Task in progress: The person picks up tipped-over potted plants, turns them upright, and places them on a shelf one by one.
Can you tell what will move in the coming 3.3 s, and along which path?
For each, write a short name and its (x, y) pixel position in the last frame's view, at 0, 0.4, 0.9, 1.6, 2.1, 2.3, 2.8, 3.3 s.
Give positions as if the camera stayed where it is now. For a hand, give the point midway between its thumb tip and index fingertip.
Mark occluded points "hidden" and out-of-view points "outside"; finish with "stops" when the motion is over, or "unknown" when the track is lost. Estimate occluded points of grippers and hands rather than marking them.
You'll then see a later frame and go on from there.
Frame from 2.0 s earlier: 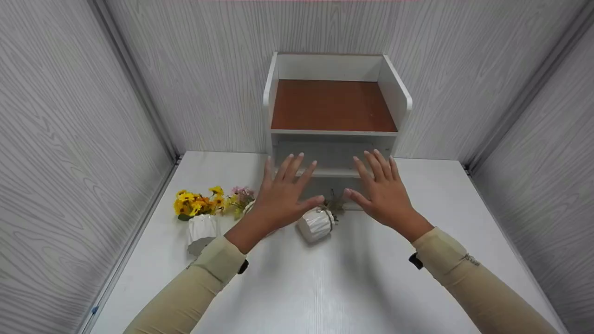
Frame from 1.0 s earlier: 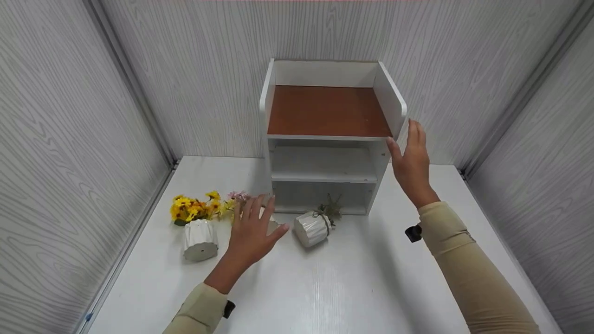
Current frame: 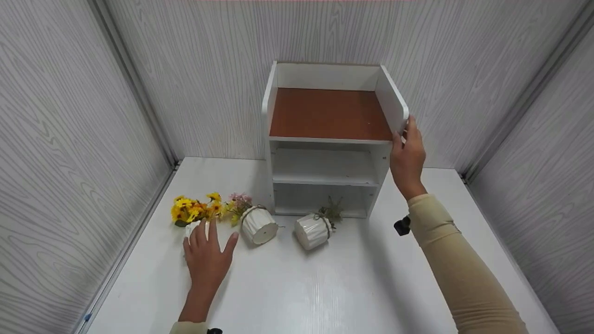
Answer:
white pot with yellow sunflowers: (197, 225) (197, 225) (198, 226) (202, 225) (200, 227) (198, 228) (194, 232) (190, 237)
left hand: (222, 223) (207, 228) (197, 232) (196, 230) (193, 233) (191, 235) (187, 239) (185, 247)

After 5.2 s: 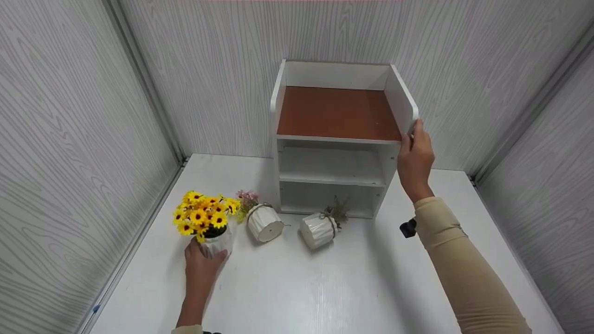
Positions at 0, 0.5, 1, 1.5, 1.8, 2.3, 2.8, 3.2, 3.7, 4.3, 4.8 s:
white pot with yellow sunflowers: (213, 233) (219, 232) (219, 233) (216, 233) (216, 231) (216, 227) (216, 224) (216, 221) (216, 220) (213, 213) (235, 195)
left hand: (207, 239) (216, 233) (215, 233) (211, 235) (215, 229) (217, 220) (218, 212) (216, 212) (216, 210) (214, 208) (234, 193)

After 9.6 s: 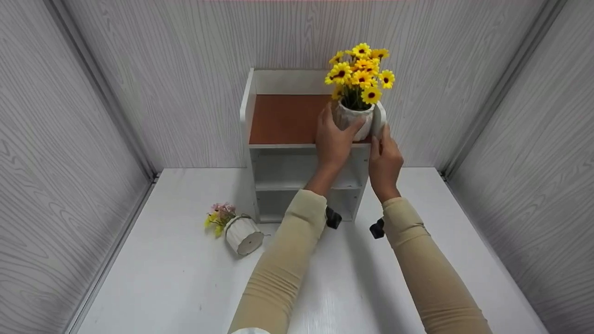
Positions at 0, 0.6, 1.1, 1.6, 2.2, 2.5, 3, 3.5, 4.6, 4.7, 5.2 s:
white twine-tied pot with pink and yellow flowers: (238, 225) (238, 225) (238, 225) (238, 224) (242, 223) (245, 221) (243, 222) (242, 222) (230, 231) (230, 233) (230, 237)
left hand: (343, 105) (303, 151) (269, 191) (245, 225) (243, 226) (244, 224) (239, 225) (234, 228) (223, 242) (223, 243) (223, 247)

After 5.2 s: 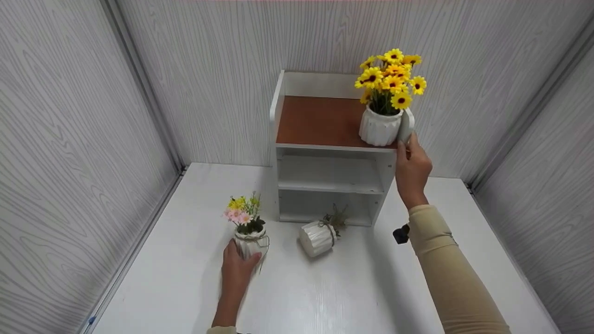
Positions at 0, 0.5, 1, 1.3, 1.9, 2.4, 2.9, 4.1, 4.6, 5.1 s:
white twine-tied pot with pink and yellow flowers: (250, 233) (254, 226) (257, 227) (258, 227) (259, 228) (261, 226) (260, 226) (255, 224) (272, 208) (293, 180)
left hand: (243, 241) (248, 233) (251, 232) (253, 231) (253, 228) (258, 222) (258, 221) (253, 221) (266, 204) (288, 176)

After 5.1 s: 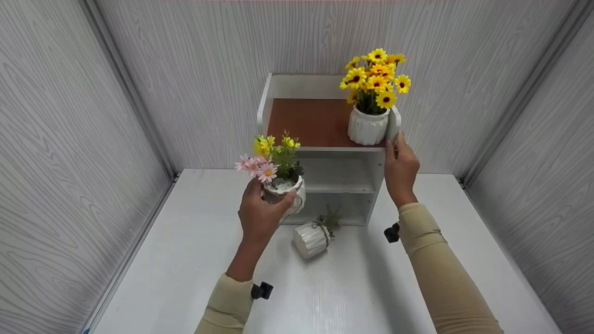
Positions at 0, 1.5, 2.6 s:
white twine-tied pot with pink and yellow flowers: (283, 183) (320, 118) (329, 112)
left hand: (277, 179) (314, 113) (324, 107)

